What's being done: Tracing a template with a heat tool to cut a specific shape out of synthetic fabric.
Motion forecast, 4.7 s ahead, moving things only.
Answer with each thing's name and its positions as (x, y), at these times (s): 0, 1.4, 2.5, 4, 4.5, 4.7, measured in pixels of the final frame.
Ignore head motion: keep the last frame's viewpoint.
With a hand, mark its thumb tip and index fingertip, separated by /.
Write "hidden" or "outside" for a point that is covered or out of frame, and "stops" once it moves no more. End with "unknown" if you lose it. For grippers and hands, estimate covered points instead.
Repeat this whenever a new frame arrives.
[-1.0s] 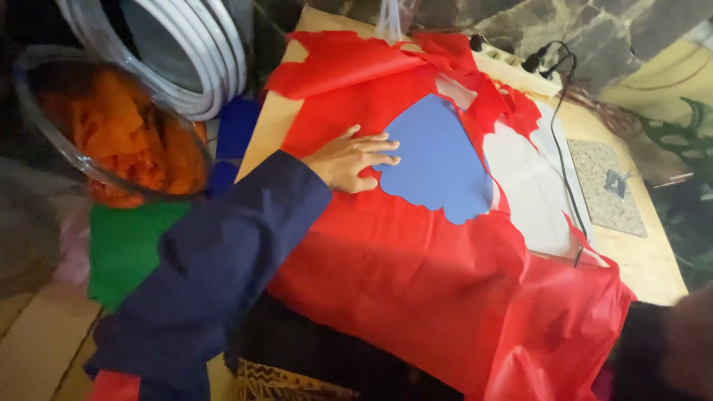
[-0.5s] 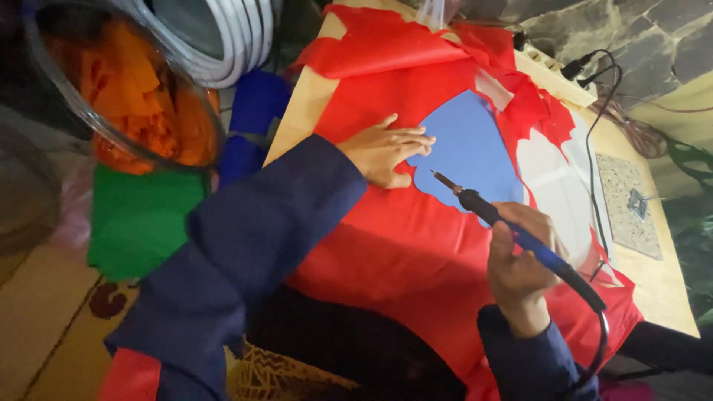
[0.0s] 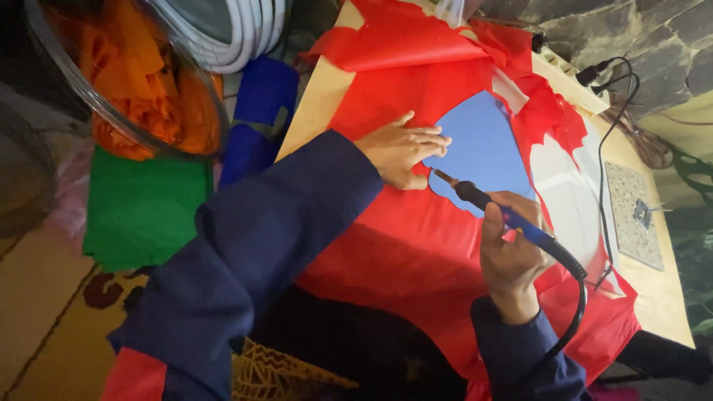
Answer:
blue and black soldering iron: (506, 216) (498, 220) (520, 232) (505, 211) (510, 224) (514, 229)
right hand: (490, 202)/(495, 200) (485, 203)/(487, 206) (513, 216)/(507, 214) (499, 193)/(498, 194) (504, 205)/(499, 207) (508, 209)/(503, 212)

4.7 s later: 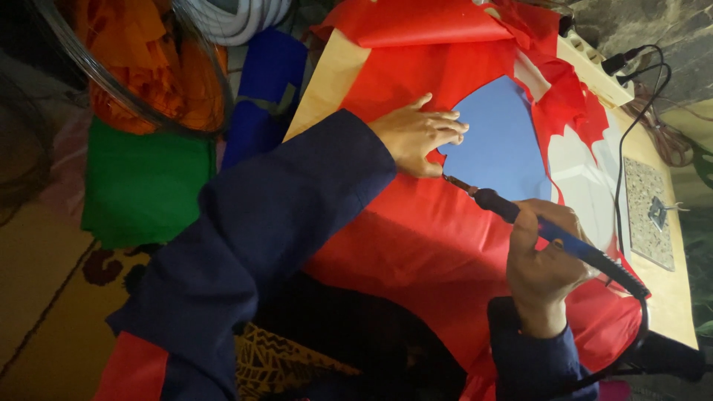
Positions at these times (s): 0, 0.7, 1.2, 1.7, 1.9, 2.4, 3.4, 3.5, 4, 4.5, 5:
blue and black soldering iron: (539, 226) (564, 232) (544, 204) (533, 205) (534, 206) (646, 193) (523, 114) stops
left hand: (440, 173)/(458, 142) (441, 174)/(459, 142) (439, 173)/(460, 138) (442, 176)/(465, 127) (442, 177)/(466, 128) (442, 176)/(460, 143) (446, 191)/(440, 114) (446, 191)/(443, 115) (450, 190)/(444, 119) (454, 185)/(441, 119) (455, 167)/(455, 117)
right hand: (535, 204)/(528, 207) (561, 214)/(549, 213) (542, 191)/(533, 188) (523, 192)/(523, 185) (528, 194)/(523, 187) (638, 192)/(651, 190) (468, 152)/(509, 117) stops

